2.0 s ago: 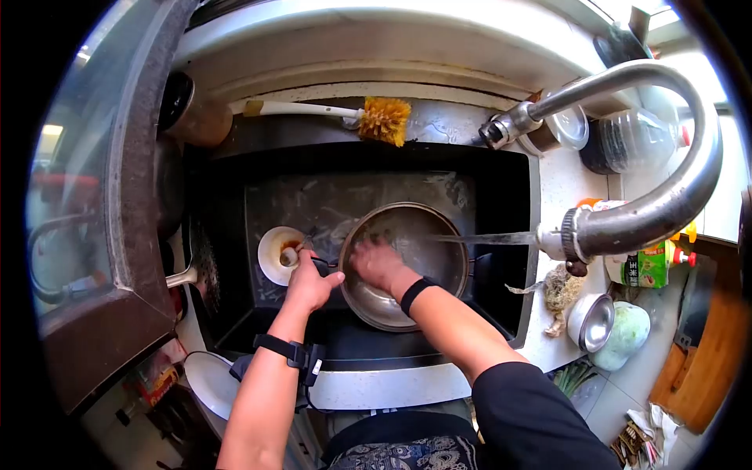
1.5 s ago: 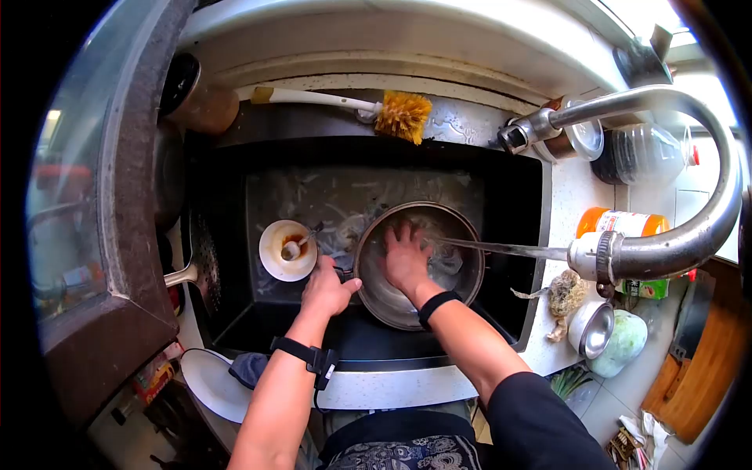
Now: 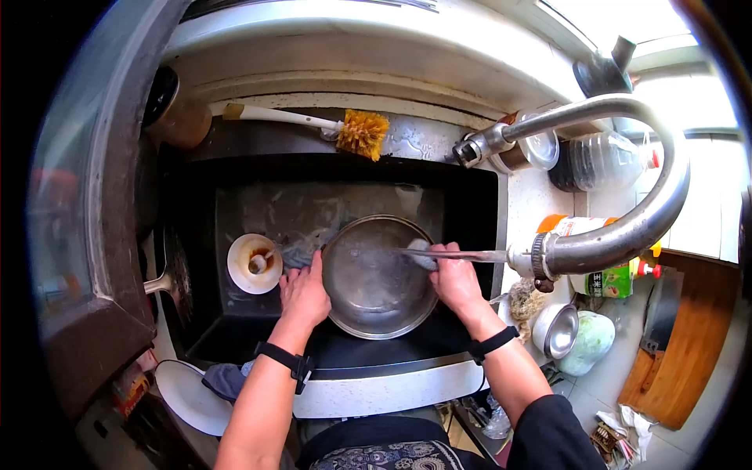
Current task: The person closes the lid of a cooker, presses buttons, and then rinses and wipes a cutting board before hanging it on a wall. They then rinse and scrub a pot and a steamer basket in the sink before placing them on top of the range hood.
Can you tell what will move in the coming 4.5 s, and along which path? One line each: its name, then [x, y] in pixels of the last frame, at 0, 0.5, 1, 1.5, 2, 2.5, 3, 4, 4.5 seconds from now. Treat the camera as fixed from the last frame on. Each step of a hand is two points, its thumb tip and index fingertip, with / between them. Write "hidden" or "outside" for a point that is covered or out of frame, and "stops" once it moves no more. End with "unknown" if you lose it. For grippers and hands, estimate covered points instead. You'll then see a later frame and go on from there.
small grey scrubbing cloth: [422, 253] [390, 221] [421, 235] [429, 243] [426, 236] [436, 235] [384, 217] [386, 217] [374, 329]
right hand: [435, 271]/[431, 255] [418, 232]/[413, 222] [430, 247]/[429, 239] [436, 252]/[440, 242] [439, 250]/[443, 225] [437, 250]/[445, 231] [411, 223]/[408, 212] [405, 221]/[405, 215] [394, 322]/[394, 324]

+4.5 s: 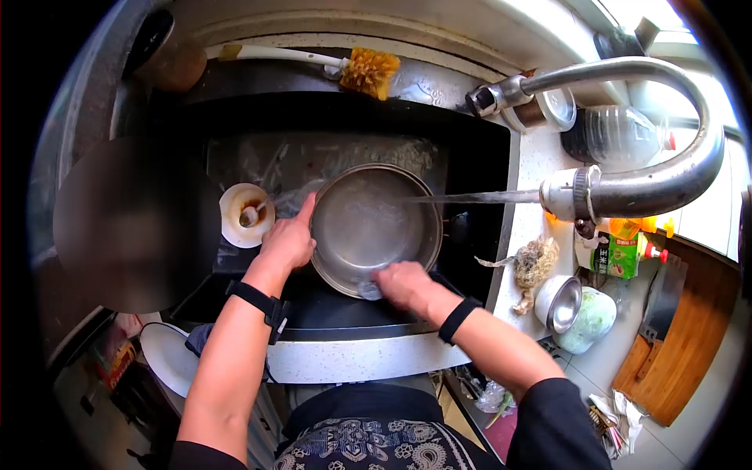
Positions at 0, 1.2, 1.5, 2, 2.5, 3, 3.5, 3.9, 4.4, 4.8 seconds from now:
steel pot with black handles: [376, 230] [375, 229] [376, 230] [378, 233] [426, 236] [431, 247] [433, 258] [415, 277] [418, 316] [416, 351]
small grey scrubbing cloth: [370, 288] [333, 279] [384, 287] [417, 262] [404, 239] [388, 202] [459, 113] [449, 149] [426, 214] [391, 287]
left hand: [309, 243]/[308, 195] [310, 242]/[309, 193] [309, 241]/[309, 193] [313, 276]/[305, 266] [369, 267]/[372, 266] [391, 275]/[396, 280] [384, 300]/[389, 299] [357, 353]/[353, 349] [304, 407]/[318, 398] [276, 455]/[302, 447]
right hand: [391, 281]/[392, 283] [355, 282]/[353, 281] [391, 281]/[391, 282] [437, 268]/[430, 254] [413, 260]/[411, 233] [386, 229]/[390, 200] [481, 135]/[478, 96] [452, 176]/[451, 158] [417, 246]/[422, 201] [401, 309]/[397, 263]

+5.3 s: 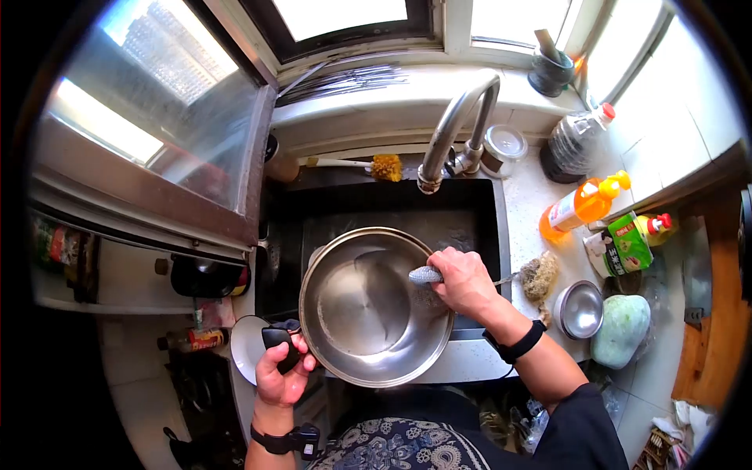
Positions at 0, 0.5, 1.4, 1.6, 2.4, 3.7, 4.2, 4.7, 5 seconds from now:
steel pot with black handles: [376, 307] [386, 363] [366, 380] [364, 378] [353, 381] [344, 385] stops
small grey scrubbing cloth: [425, 275] [444, 338] [413, 369] [404, 387] [399, 376] [406, 408] [433, 337] [432, 348] [412, 409]
left hand: [279, 345]/[294, 342] [300, 359]/[311, 364] [318, 378]/[299, 348] [326, 379]/[311, 352] [323, 377]/[308, 360] [321, 368]/[311, 360] [320, 369]/[310, 359] [317, 369]/[306, 355] [319, 368]/[306, 353]
right hand: [438, 281]/[434, 266] [451, 345]/[454, 333] [420, 377]/[424, 363] [409, 390]/[417, 387] [413, 383]/[409, 365] [416, 410]/[412, 403] [432, 370]/[434, 357] [434, 367]/[436, 360] [415, 402]/[421, 396]

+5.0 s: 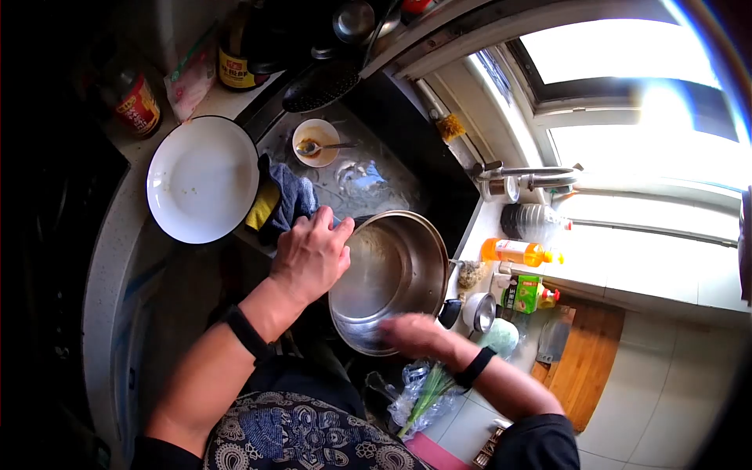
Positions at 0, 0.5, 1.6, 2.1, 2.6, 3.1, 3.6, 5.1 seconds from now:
steel pot with black handles: [389, 282] [391, 283] [403, 285] [405, 284] [404, 283] [408, 288] [393, 287] [466, 237]
small grey scrubbing cloth: [376, 336] [353, 323] [373, 322] [350, 239] [327, 291] [359, 317] [396, 265] [442, 249]
left hand: [344, 250]/[347, 223] [344, 251]/[347, 225] [351, 252]/[349, 229] [352, 254]/[352, 230] [352, 252]/[352, 228] [358, 253]/[350, 234] [336, 243]/[332, 210] [562, 160]/[541, 166]
right hand: [389, 329]/[388, 324] [365, 329]/[357, 322] [381, 333]/[376, 329] [351, 258]/[351, 260] [335, 302]/[338, 304] [371, 328]/[366, 323] [407, 278]/[409, 262] [443, 253]/[429, 262]

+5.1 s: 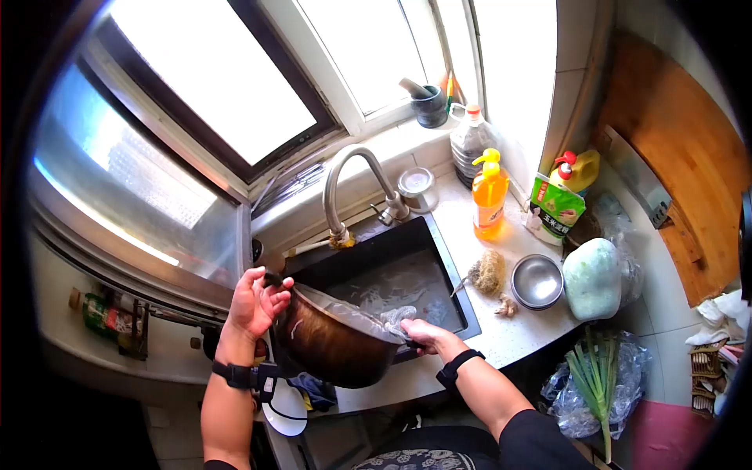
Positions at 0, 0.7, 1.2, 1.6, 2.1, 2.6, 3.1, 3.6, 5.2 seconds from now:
steel pot with black handles: [338, 336] [337, 337] [300, 344] [267, 356] [253, 361] [279, 383] [264, 395] [193, 459] hidden
small grey scrubbing cloth: [399, 320] [396, 329] [391, 294] [423, 320] [433, 322] [471, 340] hidden hidden hidden
left hand: [260, 269]/[279, 272] [263, 263]/[283, 270] [243, 335]/[244, 315] [264, 373]/[248, 350] [264, 373]/[246, 355] [208, 370]/[211, 366] [179, 387]/[183, 377] outside/[171, 469] unknown
right hand: [401, 322]/[402, 338] [394, 328]/[387, 340] [391, 299]/[400, 291] [431, 316]/[432, 309] [440, 333]/[441, 322] [487, 361]/[484, 344] [375, 403]/[353, 376] [226, 435]/[200, 394] unknown

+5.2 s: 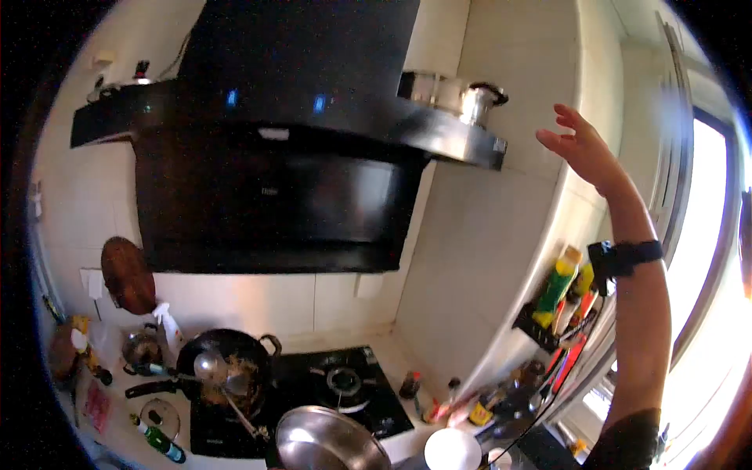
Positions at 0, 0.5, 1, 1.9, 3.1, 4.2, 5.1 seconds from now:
steel pot with black handles: hidden hidden [323, 427] [363, 450] [378, 453] [628, 212] [501, 75]
perforated steel steamer basket: [447, 98] [456, 93] [467, 87] [379, 396] [390, 403] [663, 129] [517, 29]

